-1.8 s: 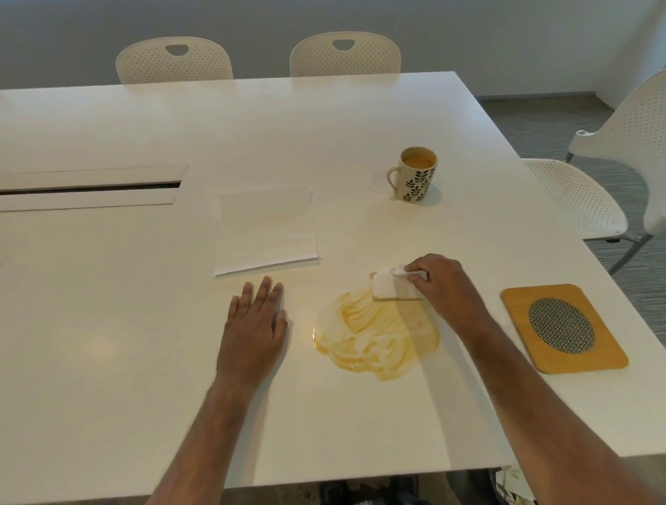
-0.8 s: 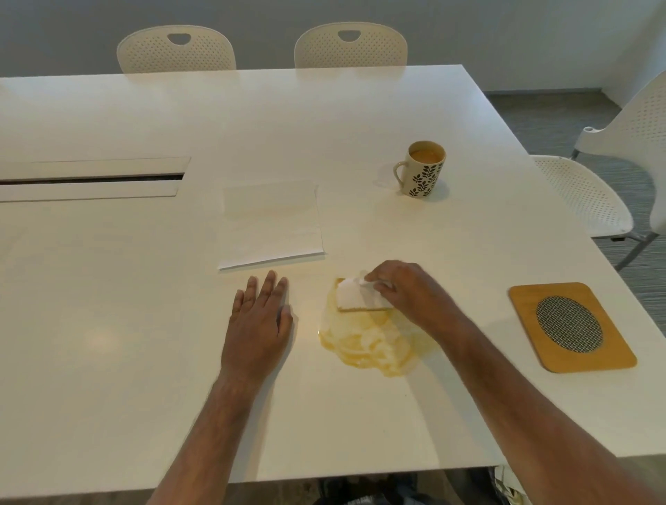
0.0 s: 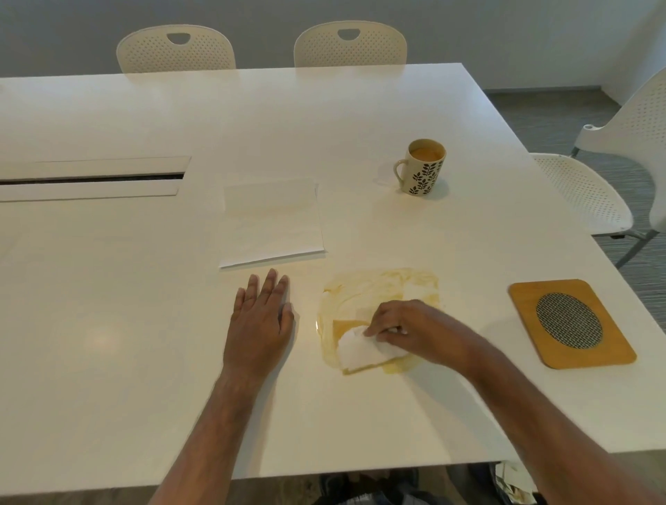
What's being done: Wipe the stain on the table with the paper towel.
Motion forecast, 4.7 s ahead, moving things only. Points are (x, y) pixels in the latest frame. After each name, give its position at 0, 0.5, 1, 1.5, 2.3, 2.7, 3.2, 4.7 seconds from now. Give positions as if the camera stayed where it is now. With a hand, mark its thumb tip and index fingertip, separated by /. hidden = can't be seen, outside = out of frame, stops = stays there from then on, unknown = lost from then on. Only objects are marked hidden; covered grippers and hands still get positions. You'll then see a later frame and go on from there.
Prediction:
white paper towel: (367, 348) (370, 269) (360, 317) (410, 262) (398, 305) (441, 302) (496, 315) (612, 453)
left hand: (283, 307)/(282, 279) (284, 306)/(282, 278) (284, 307)/(282, 279) (284, 307)/(282, 278) (282, 306)/(282, 277) (331, 302)/(328, 270) (468, 319)/(465, 283) outside
right hand: (382, 334)/(367, 332) (393, 282)/(384, 279) (373, 334)/(364, 337) (432, 274)/(421, 270) (417, 321)/(410, 313) (477, 310)/(477, 301) (598, 334)/(605, 325) outside

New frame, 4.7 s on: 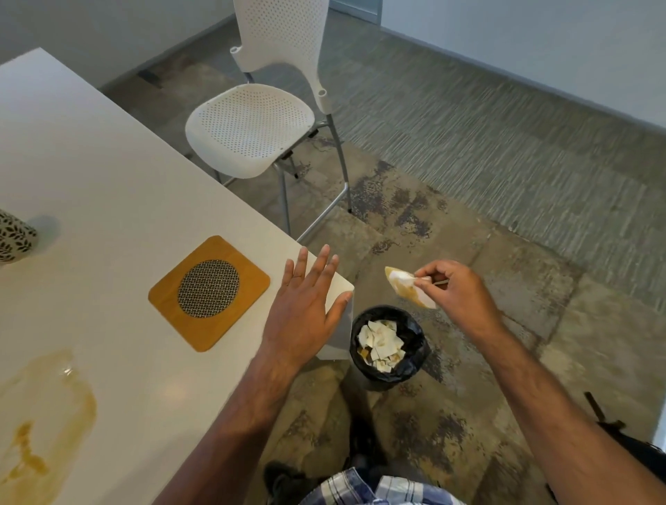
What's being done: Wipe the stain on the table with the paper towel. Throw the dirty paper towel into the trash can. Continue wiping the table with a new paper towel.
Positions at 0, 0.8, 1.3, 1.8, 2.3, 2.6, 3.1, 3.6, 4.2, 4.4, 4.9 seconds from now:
white paper towel: (409, 287) (375, 347) (375, 347) (375, 347) (375, 347) hidden hidden hidden hidden hidden hidden
left hand: (349, 290)/(333, 253) (348, 289)/(333, 252) (303, 295)/(285, 261) (207, 328)/(175, 292) (90, 391)/(54, 360) outside outside outside outside outside outside
right hand: (416, 282)/(416, 279) (393, 284)/(392, 282) (322, 271)/(323, 245) (219, 308)/(229, 260) (111, 367)/(128, 307) (37, 417)/(56, 344) outside outside outside outside outside

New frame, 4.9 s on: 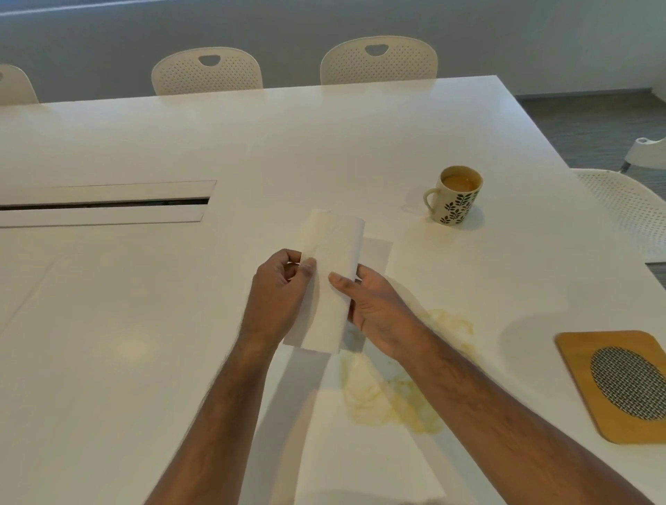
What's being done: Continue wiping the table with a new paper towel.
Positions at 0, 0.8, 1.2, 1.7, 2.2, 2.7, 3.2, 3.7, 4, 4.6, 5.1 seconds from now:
white paper towel: (326, 281) (427, 249) (432, 281) (372, 326) (428, 313) (362, 339) (401, 301) (367, 381) (401, 313) (389, 348) (384, 338)
left hand: (308, 256)/(309, 265) (313, 311)/(300, 290) (308, 331)/(291, 301) (298, 331)/(291, 301) (292, 330)/(291, 301) (277, 335)/(275, 306) (269, 338)/(267, 310) (271, 339)/(270, 311) (270, 339)/(269, 310) (270, 341)/(269, 312) (282, 344)/(276, 313)
right hand: (331, 277)/(329, 269) (447, 263)/(451, 258) (456, 304)/(435, 285) (381, 350)/(357, 324) (443, 330)/(415, 311) (371, 354)/(340, 338) (413, 319)/(382, 303) (383, 396)/(351, 388) (411, 330)/(378, 315) (403, 364)/(373, 353) (397, 357)/(367, 343)

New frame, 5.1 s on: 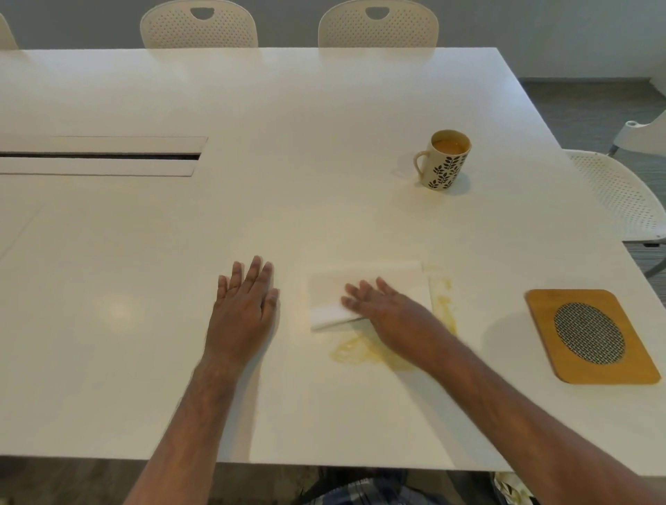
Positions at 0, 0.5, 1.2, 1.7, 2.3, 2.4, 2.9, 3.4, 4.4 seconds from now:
white paper towel: (367, 294) (392, 251) (376, 272) (348, 318) (344, 314) (343, 316) (353, 316) (373, 316) (423, 305)
right hand: (378, 306)/(350, 293) (397, 264)/(371, 243) (382, 281)/(352, 262) (356, 327)/(341, 320) (357, 317)/(335, 308) (354, 316)/(326, 302) (316, 341)/(305, 327) (396, 320)/(352, 307) (424, 313)/(423, 304)

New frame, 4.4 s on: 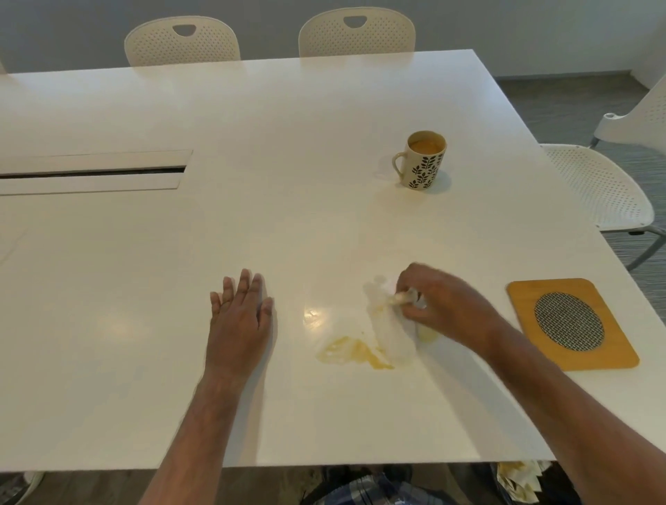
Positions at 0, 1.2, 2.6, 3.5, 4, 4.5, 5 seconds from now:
white paper towel: (404, 302) (417, 286) (392, 300) (392, 260) (305, 286) (370, 253) (300, 342)
right hand: (406, 310)/(404, 301) (425, 286)/(421, 274) (405, 305)/(390, 297) (403, 267)/(389, 261) (318, 294)/(309, 291) (383, 260)/(367, 249) (312, 354)/(302, 346)

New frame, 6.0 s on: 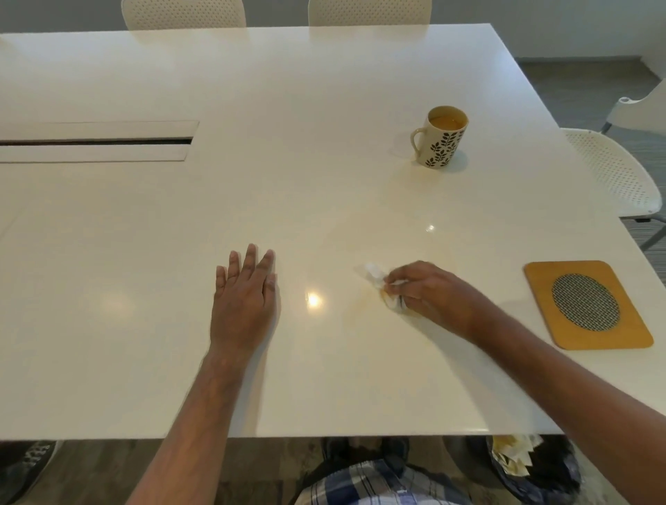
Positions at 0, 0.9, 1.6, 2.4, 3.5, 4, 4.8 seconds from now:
white paper towel: (388, 288) (360, 350) (377, 359) (433, 307) (412, 253) (415, 277) (354, 320)
right hand: (403, 304)/(391, 294) (385, 374)/(364, 364) (413, 390)/(385, 375) (456, 339)/(438, 322) (425, 270)/(411, 263) (434, 294)/(421, 293) (379, 343)/(359, 331)

